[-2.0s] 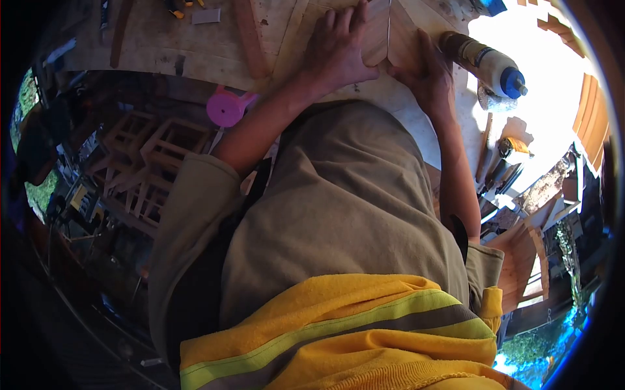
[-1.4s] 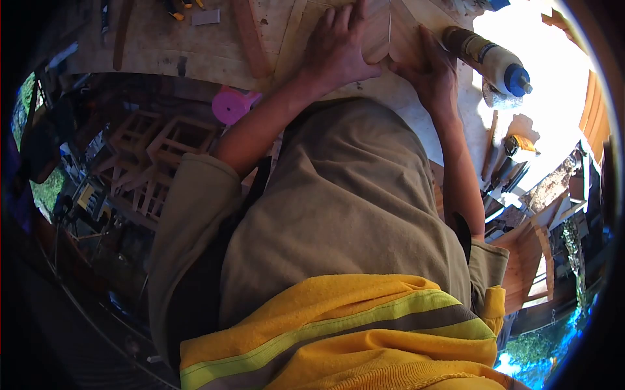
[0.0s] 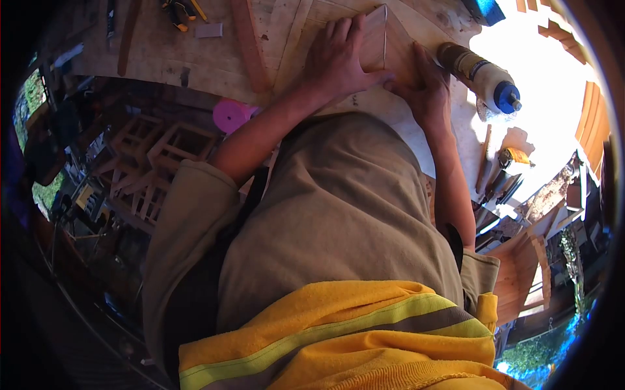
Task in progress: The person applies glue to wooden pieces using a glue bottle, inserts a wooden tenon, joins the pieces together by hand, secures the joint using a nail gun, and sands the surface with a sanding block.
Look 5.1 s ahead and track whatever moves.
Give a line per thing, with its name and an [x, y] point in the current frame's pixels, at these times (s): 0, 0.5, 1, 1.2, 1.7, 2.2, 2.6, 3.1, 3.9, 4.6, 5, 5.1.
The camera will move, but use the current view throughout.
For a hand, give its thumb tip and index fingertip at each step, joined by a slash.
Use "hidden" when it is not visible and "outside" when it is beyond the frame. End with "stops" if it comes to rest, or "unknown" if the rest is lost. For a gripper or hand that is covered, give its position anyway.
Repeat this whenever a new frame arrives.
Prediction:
yellow pneumatic nail gun: [511, 164] [511, 164] [511, 164] [511, 164] [519, 175] [492, 233] [443, 73] [420, 59] [415, 53] [429, 56] stops
right hand: [390, 85]/[418, 46] [390, 86]/[419, 45] [409, 95]/[442, 67] [493, 147]/[511, 148] [508, 182]/[520, 179] [476, 233]/[474, 236] [415, 108]/[418, 106] [398, 87]/[403, 85] [392, 81]/[398, 70] [411, 84]/[413, 72] [404, 74]/[405, 71] [406, 72]/[407, 69]

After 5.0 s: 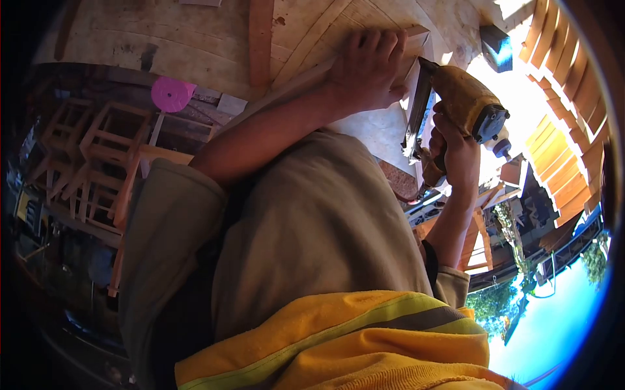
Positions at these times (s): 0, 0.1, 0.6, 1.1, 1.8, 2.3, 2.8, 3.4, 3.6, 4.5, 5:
yellow pneumatic nail gun: [461, 102] [464, 105] [460, 174] [474, 150] [473, 146] [473, 140] [472, 140] [472, 145] stops
blue sanding block: [496, 48] [496, 48] [496, 48] [496, 48] [496, 48] [496, 48] [496, 48] [496, 48] [496, 42] [428, 47] [440, 66]
left hand: [401, 90]/[401, 37] [402, 89]/[403, 36] [402, 93]/[401, 35] [395, 95]/[402, 36] [403, 88]/[407, 36] [397, 86]/[404, 37] [398, 86]/[406, 37] [381, 106]/[386, 50] [350, 123]/[351, 68] [322, 118]/[340, 77] [319, 118]/[337, 76]
right hand: [439, 114]/[434, 106] [441, 114]/[436, 106] [443, 186]/[443, 174] [466, 152]/[475, 149] [462, 146]/[477, 144] [460, 146]/[478, 144] [460, 147]/[479, 146] [517, 115]/[539, 111] [506, 60]/[520, 49] [422, 61]/[440, 46] [435, 81]/[451, 60]

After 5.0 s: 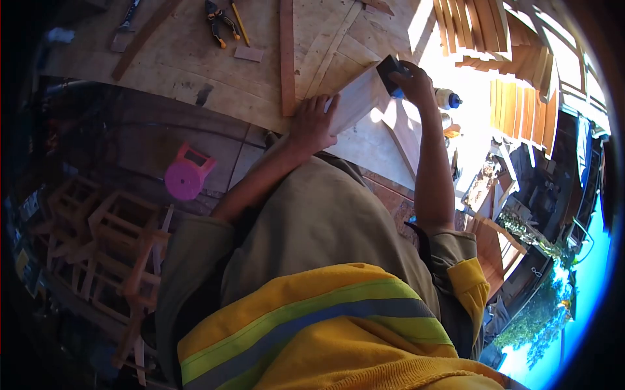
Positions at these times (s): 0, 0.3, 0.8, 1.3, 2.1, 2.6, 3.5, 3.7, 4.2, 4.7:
blue sanding block: [393, 76] [383, 131] [390, 119] [423, 153] [404, 23] [442, 195] [474, 302] [476, 314] [401, 218] [382, 145]
left hand: [332, 136]/[338, 97] [333, 136]/[340, 96] [349, 126]/[346, 88] [372, 142]/[380, 120] [293, 137]/[278, 101] [357, 133]/[368, 92] [393, 140]/[406, 111] [383, 138]/[394, 111] [369, 103]/[375, 73] [368, 157]/[364, 114]
right hand: [392, 81]/[396, 69] [384, 135]/[386, 122] [393, 125]/[393, 109] [435, 160]/[422, 143] [406, 35]/[414, 26] [461, 198]/[453, 181] [480, 303]/[476, 300] [479, 296]/[472, 298] [404, 206]/[410, 203] [394, 140]/[383, 122]

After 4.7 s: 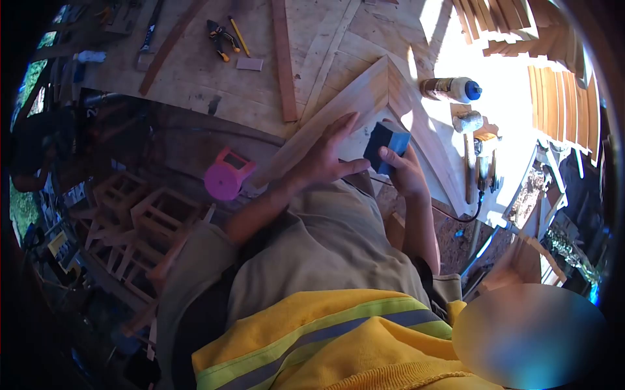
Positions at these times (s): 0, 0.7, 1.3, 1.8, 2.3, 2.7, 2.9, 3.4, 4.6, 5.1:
blue sanding block: [386, 147] [408, 103] [455, 133] [448, 122] stops
left hand: [364, 161]/[357, 113] [287, 127]/[268, 90] [373, 130]/[380, 96] [371, 122]/[388, 100] [367, 125]/[388, 103] stops
right hand: [389, 140]/[386, 121] [395, 115]/[414, 88] [442, 140]/[463, 120] [460, 148]/[471, 140] [397, 123]/[395, 101] [400, 120]/[395, 102] [400, 120]/[395, 102] [400, 119]/[404, 99] stops

